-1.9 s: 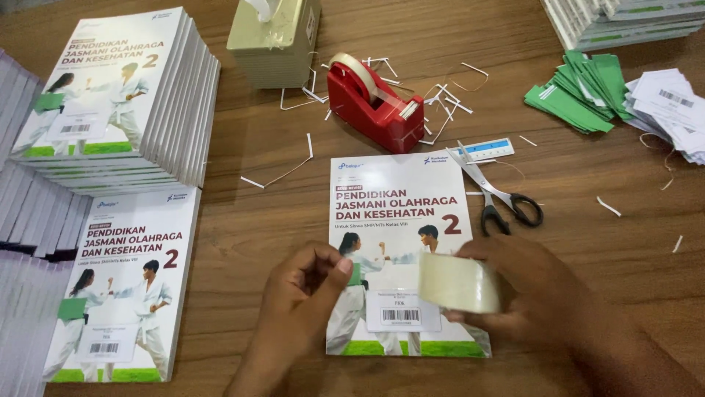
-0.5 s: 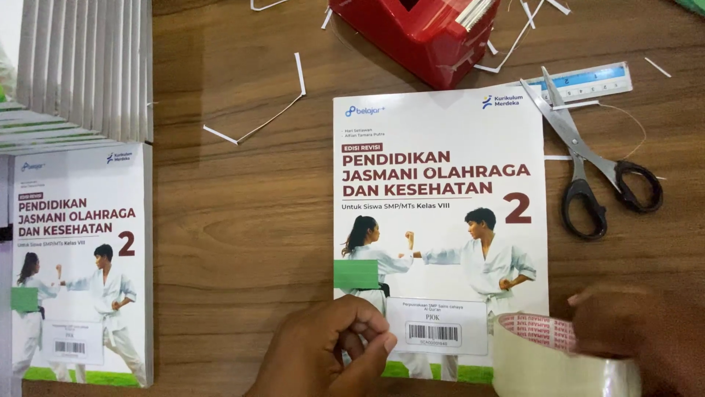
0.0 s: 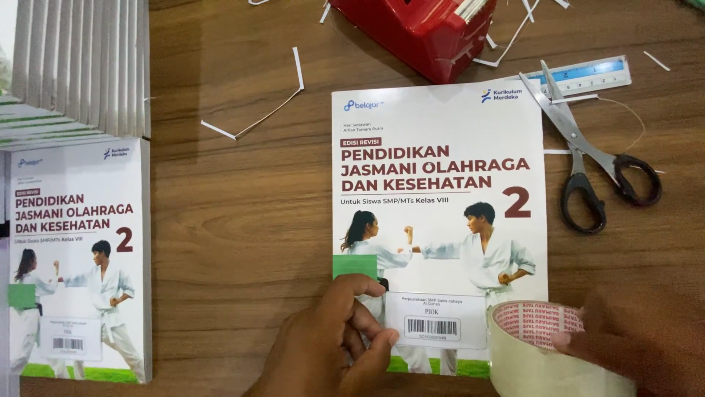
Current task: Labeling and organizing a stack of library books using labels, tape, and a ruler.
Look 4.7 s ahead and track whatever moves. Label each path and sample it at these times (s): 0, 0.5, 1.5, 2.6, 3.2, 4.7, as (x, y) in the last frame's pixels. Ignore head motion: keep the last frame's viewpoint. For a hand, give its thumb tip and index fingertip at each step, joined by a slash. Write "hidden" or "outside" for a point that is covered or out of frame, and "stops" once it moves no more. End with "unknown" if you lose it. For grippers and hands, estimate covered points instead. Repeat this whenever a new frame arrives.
roll of wide clear tape: hidden hidden (557, 353) (543, 363) (589, 380) outside
left hand: (391, 344)/(381, 297) (394, 343)/(380, 302) (393, 338)/(398, 321) (436, 351)/(444, 287) outside/(476, 302) (641, 322)/(641, 215)

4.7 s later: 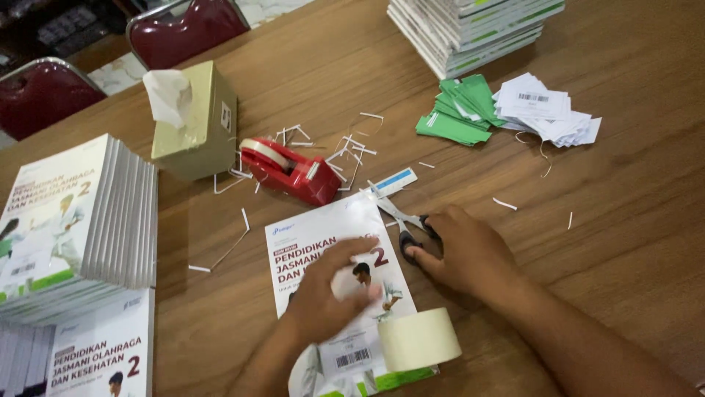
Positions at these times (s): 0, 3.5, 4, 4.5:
roll of wide clear tape: (419, 340) (402, 326) (404, 327) (411, 314)
black-handled scissors: (403, 221) hidden hidden outside
left hand: (382, 290)/(379, 244) (374, 319)/(376, 300) (373, 318)/(377, 299) (377, 302)/(387, 302)

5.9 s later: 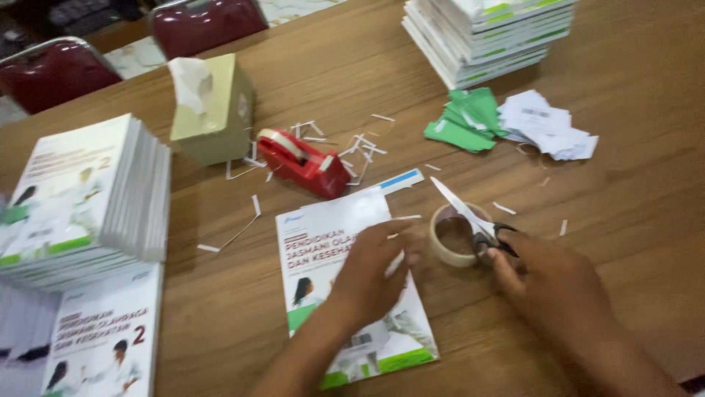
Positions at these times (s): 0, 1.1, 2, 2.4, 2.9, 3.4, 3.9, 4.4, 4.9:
PE textbook with barcode label: (352, 285) (360, 270) (360, 282) (359, 291) (354, 290) stops
left hand: (411, 259)/(418, 242) (335, 390)/(314, 317) (332, 334)/(318, 310) (378, 312)/(366, 266) (393, 299)/(367, 249) (380, 340)/(379, 247) (396, 333)/(379, 243) (383, 279)/(384, 241) (403, 318)/(382, 241)
right hand: (497, 261)/(501, 237) (338, 292)/(348, 238) (375, 230)/(369, 217) (386, 224)/(377, 207) (384, 219)/(374, 204) (397, 214)/(381, 202) (386, 223)/(377, 205) (397, 216)/(383, 200) (391, 220)/(380, 203)

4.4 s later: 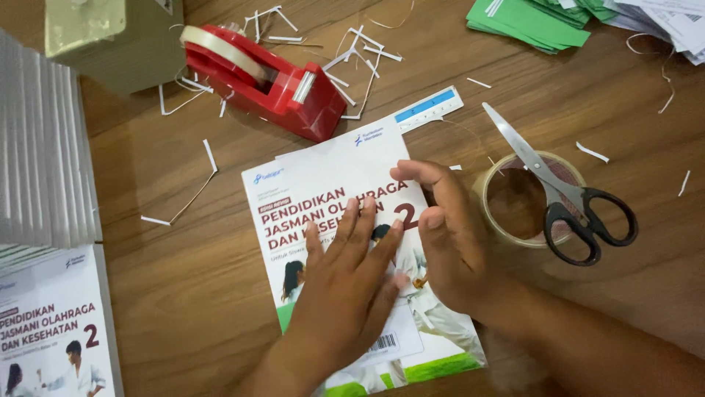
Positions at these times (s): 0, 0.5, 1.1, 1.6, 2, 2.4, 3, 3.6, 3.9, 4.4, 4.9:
PE textbook with barcode label: (359, 265) (355, 269) (358, 277) (343, 271) (323, 259) (319, 278) (356, 306) (202, 359) (194, 375) outside outside
left hand: (401, 279)/(400, 221) (430, 335)/(398, 224) (359, 309)/(348, 215) (335, 312)/(328, 223) (343, 320)/(322, 216) (281, 247)/(298, 223) (325, 338)/(263, 284) outside outside outside outside
right hand: (429, 214)/(400, 166) (417, 220)/(394, 173) (425, 226)/(400, 174) (420, 224)/(397, 181) (411, 222)/(397, 181) (420, 237)/(395, 189) (419, 245)/(396, 192) (344, 371)/(344, 313) (339, 356)/(339, 294) (349, 370)/(329, 291) outside/(143, 337)

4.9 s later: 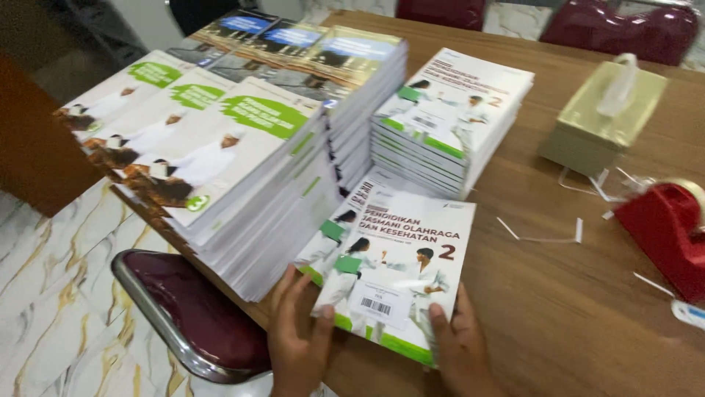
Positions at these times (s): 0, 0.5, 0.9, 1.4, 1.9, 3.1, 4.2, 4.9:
PE textbook with barcode label: (401, 268) (384, 258) (376, 237) (378, 236) (396, 236) stops
left hand: (332, 308)/(315, 276) (347, 309)/(333, 295) (347, 312)/(319, 285) (346, 312)/(320, 286) (418, 312)/(412, 281) outside outside outside
right hand: (434, 310)/(456, 281) (409, 314)/(415, 268) (388, 262)/(390, 220) (384, 258)/(388, 217) (457, 248)/(462, 221) outside outside outside

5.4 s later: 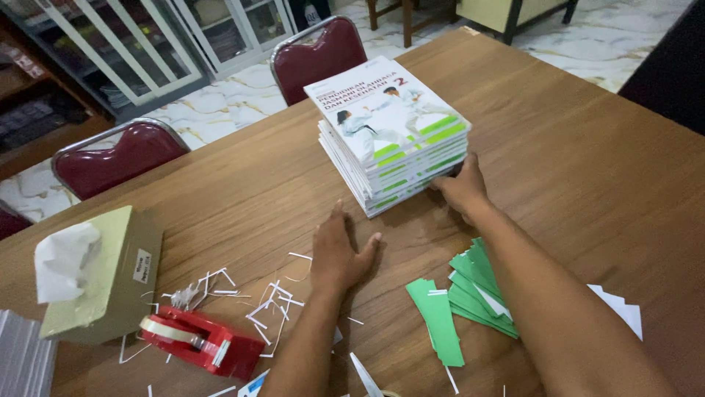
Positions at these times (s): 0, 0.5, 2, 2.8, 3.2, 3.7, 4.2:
stack of PE textbooks: (393, 152) (378, 160) (376, 191) stops
PE textbook without label: (387, 114) (387, 114) (369, 153) outside outside outside outside
left hand: (377, 237)/(339, 205) (369, 238)/(325, 206) (340, 255)/(323, 234) outside outside outside outside
right hand: (432, 181)/(456, 157) (403, 206)/(434, 180) (374, 217)/(375, 178) outside outside outside outside

